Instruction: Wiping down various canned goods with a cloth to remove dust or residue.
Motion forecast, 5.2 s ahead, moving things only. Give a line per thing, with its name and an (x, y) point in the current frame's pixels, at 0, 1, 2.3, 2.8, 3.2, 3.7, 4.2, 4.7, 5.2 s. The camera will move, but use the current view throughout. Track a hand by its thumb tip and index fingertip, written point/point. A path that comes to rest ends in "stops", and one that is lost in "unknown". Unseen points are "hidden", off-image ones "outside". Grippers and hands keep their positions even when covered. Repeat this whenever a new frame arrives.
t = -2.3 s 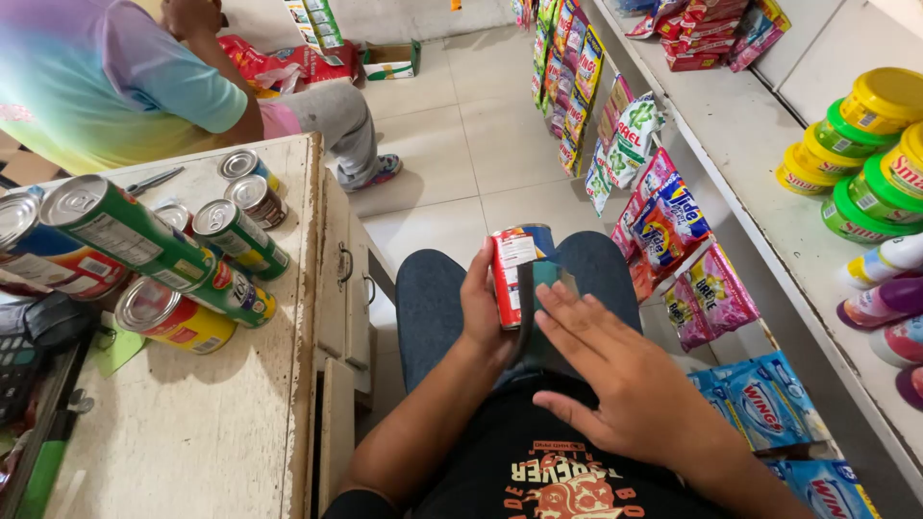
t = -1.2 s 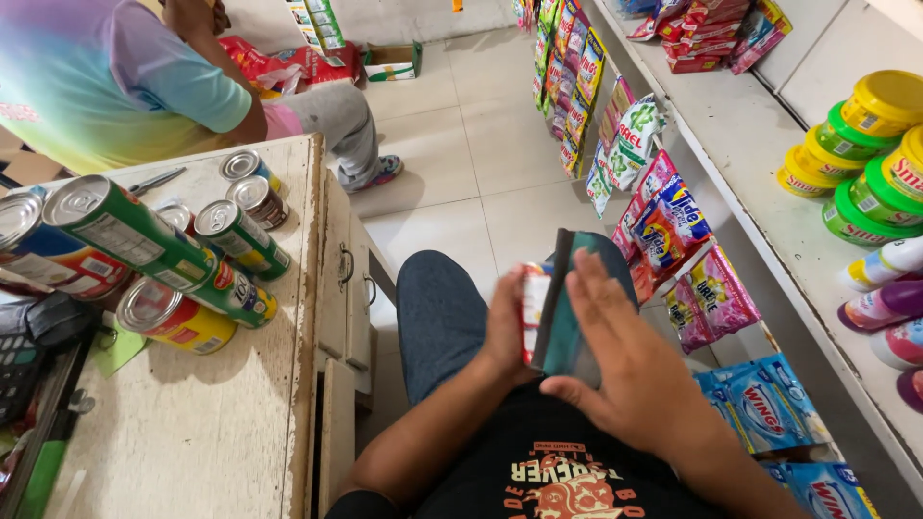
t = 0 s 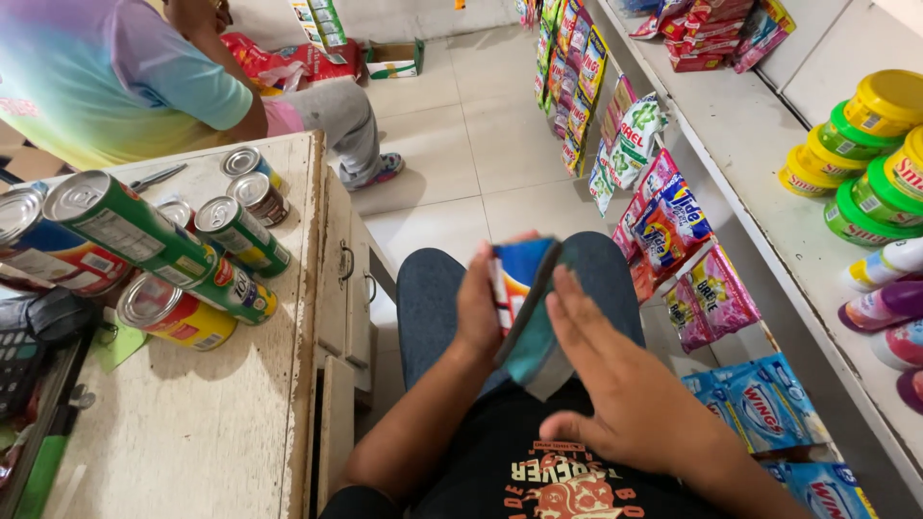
blue and red Angel milk can: (516, 281) (494, 266) (523, 276) (521, 293) (506, 278) (531, 303) (506, 268) (559, 325) (543, 310)
blue and grey cloth: (537, 332) (512, 319) (542, 307) (551, 318) (538, 339) (563, 304) (524, 309) (590, 310) (570, 305)
left hand: (481, 246)/(532, 236) (439, 231)/(486, 214) (505, 252)/(555, 240) (493, 254)/(554, 247) (467, 241)/(529, 236) (515, 259)/(567, 259) (465, 233)/(527, 235) (591, 349)/(567, 243) (585, 348)/(538, 225)
right hand: (541, 433)/(556, 295) (532, 452)/(534, 317) (536, 390)/(562, 271) (543, 395)/(572, 273) (551, 423)/(552, 311) (553, 379)/(588, 255) (547, 415)/(558, 287) (582, 388)/(569, 294) (561, 375)/(566, 292)

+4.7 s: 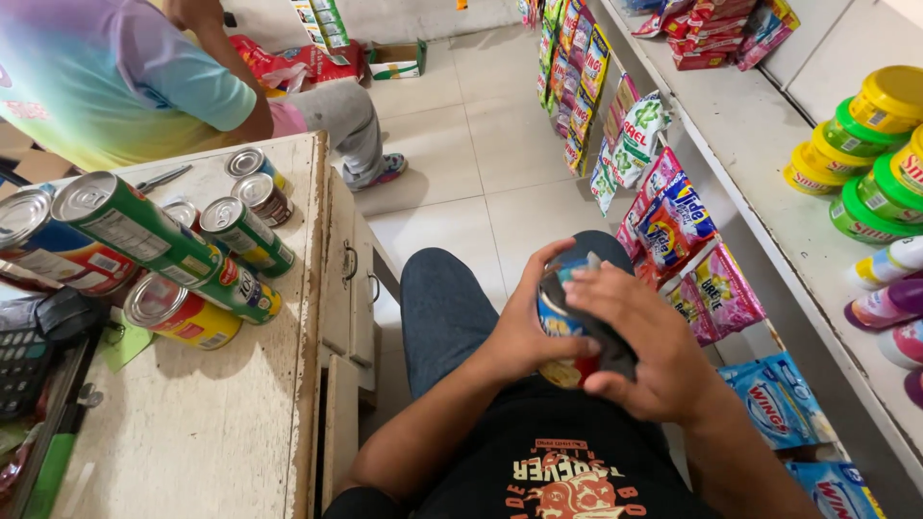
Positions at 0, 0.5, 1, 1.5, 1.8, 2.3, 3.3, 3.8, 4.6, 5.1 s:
blue and red Angel milk can: (562, 324) (547, 309) (545, 295) (544, 294) (548, 307) (548, 302) (543, 293) (538, 302) (498, 257) (490, 265)
blue and grey cloth: (594, 310) (575, 305) (580, 295) (579, 302) (576, 311) (582, 309) (573, 300) (559, 306) (524, 288) (527, 282)
left hand: (595, 348)/(571, 242) (589, 347)/(543, 223) (592, 337)/(535, 224) (592, 331)/(537, 228) (603, 349)/(550, 248) (595, 337)/(538, 233) (583, 325)/(530, 221) (584, 327)/(541, 227) (461, 232)/(506, 227) (449, 228)/(493, 227)
right hand: (586, 389)/(574, 294) (565, 376)/(570, 292) (558, 384)/(570, 293) (561, 398)/(575, 305) (553, 372)/(569, 294) (563, 373)/(576, 293) (547, 373)/(561, 290) (539, 370)/(557, 282) (538, 351)/(517, 310) (536, 339)/(522, 304)

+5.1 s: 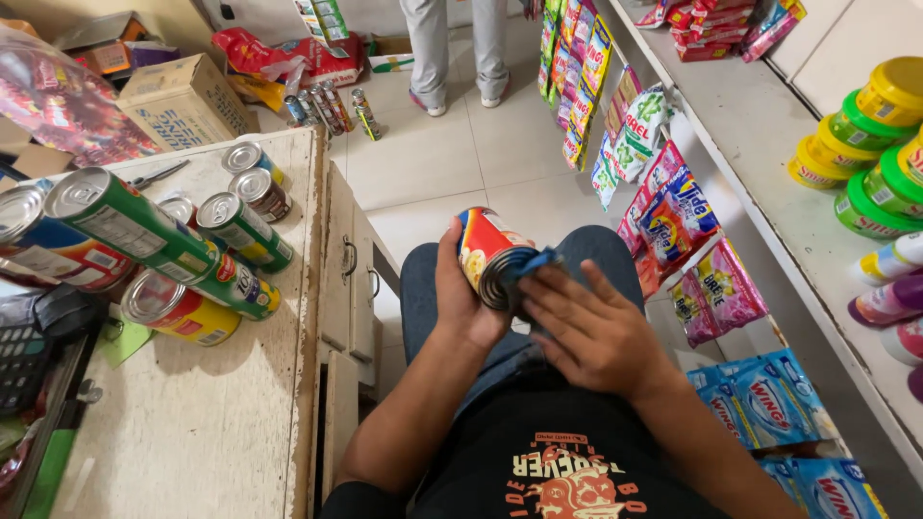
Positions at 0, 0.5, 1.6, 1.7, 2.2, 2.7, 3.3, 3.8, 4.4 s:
blue and red Angel milk can: (493, 257) (500, 257) (504, 264) (509, 263) (515, 263) (518, 265) (527, 270) (542, 282) (557, 286)
blue and grey cloth: (531, 274) (537, 272) (542, 287) (538, 286) (534, 295) (537, 299) (536, 311) (551, 326) (587, 321)
left hand: (451, 219)/(496, 217) (459, 223)/(509, 218) (462, 226)/(511, 223) (468, 228)/(520, 225) (479, 228)/(528, 227) (482, 229)/(536, 237) (493, 231)/(544, 240) (509, 240)/(562, 256) (528, 248)/(576, 254)
right hand: (540, 332)/(526, 297) (536, 339)/(526, 302) (564, 336)/(550, 322) (556, 342)/(539, 319) (557, 340)/(531, 329) (558, 352)/(540, 339) (564, 362)/(546, 350) (565, 366)/(550, 349) (588, 325)/(600, 310)

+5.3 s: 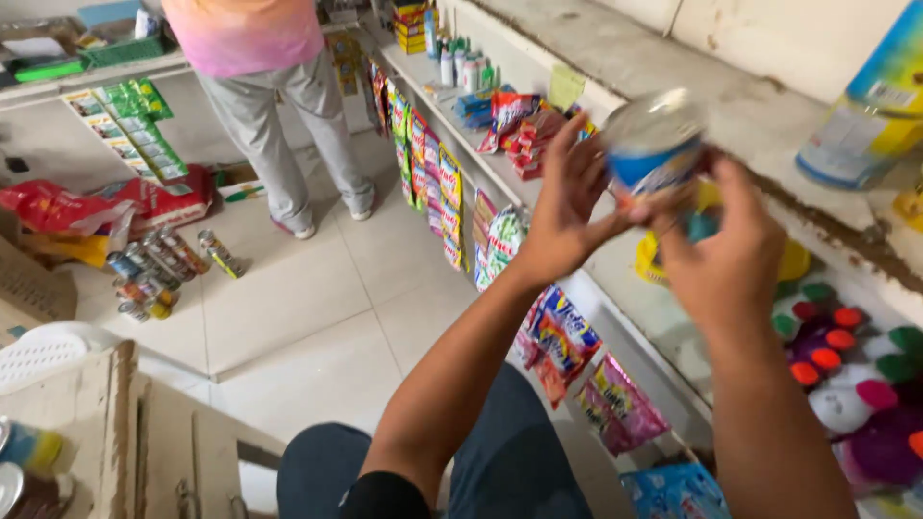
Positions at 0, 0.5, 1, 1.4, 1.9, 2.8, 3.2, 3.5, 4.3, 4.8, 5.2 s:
blue and red Angel milk can: (653, 151) (713, 70) (720, 59) (755, 60) (792, 62) hidden hidden hidden hidden hidden hidden
blue and grey cloth: (701, 225) (722, 117) (714, 118) (716, 127) (709, 125) (647, 196) outside outside outside outside outside
left hand: (642, 215)/(589, 115) (712, 94)/(677, 52) (688, 101)/(679, 71) (715, 118)/(715, 72) (715, 118)/(748, 75) (356, 396)/(357, 409) outside outside outside outside outside
right hand: (649, 200)/(703, 156) (710, 101)/(739, 90) (685, 115)/(713, 103) (702, 121)/(724, 120) (691, 125)/(712, 116) (610, 214)/(637, 178) outside outside outside outside outside

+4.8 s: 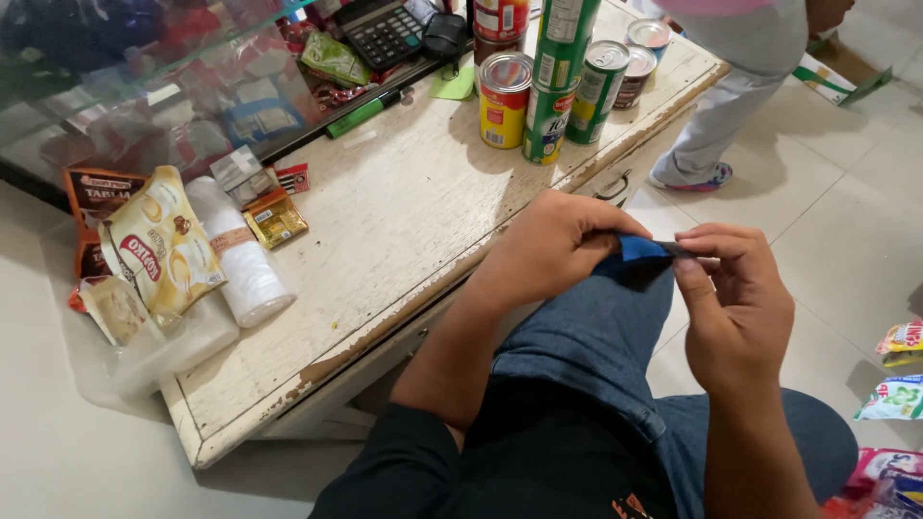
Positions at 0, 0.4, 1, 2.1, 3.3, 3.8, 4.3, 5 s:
blue and grey cloth: (637, 255) (615, 278) (585, 313) (676, 287) (831, 172) (813, 192) (804, 196) (793, 165)
red and yellow can: (503, 101) (503, 101) (503, 101) (481, 87) (842, 170) (811, 182) (789, 191) (768, 162)
left hand: (621, 252)/(649, 238) (610, 259)/(635, 245) (597, 282)/(599, 266) (489, 101)/(459, 58) (811, 229)/(815, 188) (778, 235)/(784, 201) (759, 239)/(766, 206) (765, 189)/(757, 171)
right hand: (682, 262)/(687, 252) (633, 288)/(649, 270) (604, 309)/(612, 293) (710, 292)/(696, 280) (795, 209)/(817, 203) (785, 210)/(812, 178) (776, 218)/(789, 199) (742, 202)/(764, 173)

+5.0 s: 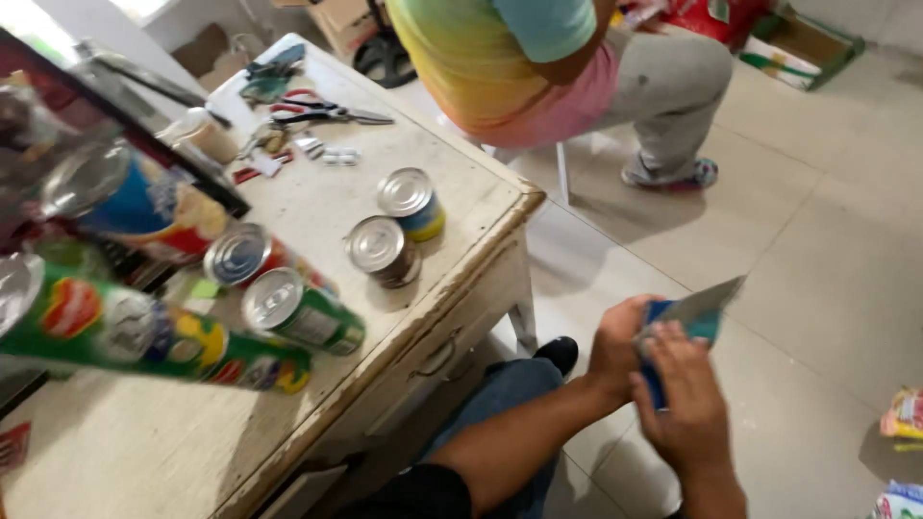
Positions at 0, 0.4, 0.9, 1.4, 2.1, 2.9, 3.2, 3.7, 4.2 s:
blue and grey cloth: (689, 324) (616, 345) (809, 388) (855, 394) (833, 414) (815, 431) (822, 430) outside (809, 389)
red and yellow can: (643, 346) (595, 348) hidden hidden (820, 410) (812, 416) (821, 428) (823, 399) (828, 374)
left hand: (672, 333)/(661, 306) (605, 340)/(594, 311) (756, 402)/(765, 376) (788, 385)/(789, 381) (809, 443)/(813, 362) (793, 442)/(793, 378) (782, 438)/(798, 387) (783, 423)/(793, 349) (798, 402)/(805, 343)
right hand: (635, 371)/(654, 338) (601, 386)/(609, 348) (732, 416)/(771, 383) (781, 421)/(815, 390) (791, 431)/(843, 410) (888, 466)/(876, 451) (904, 457)/(871, 428) (918, 483)/outside (768, 418)/(821, 387)

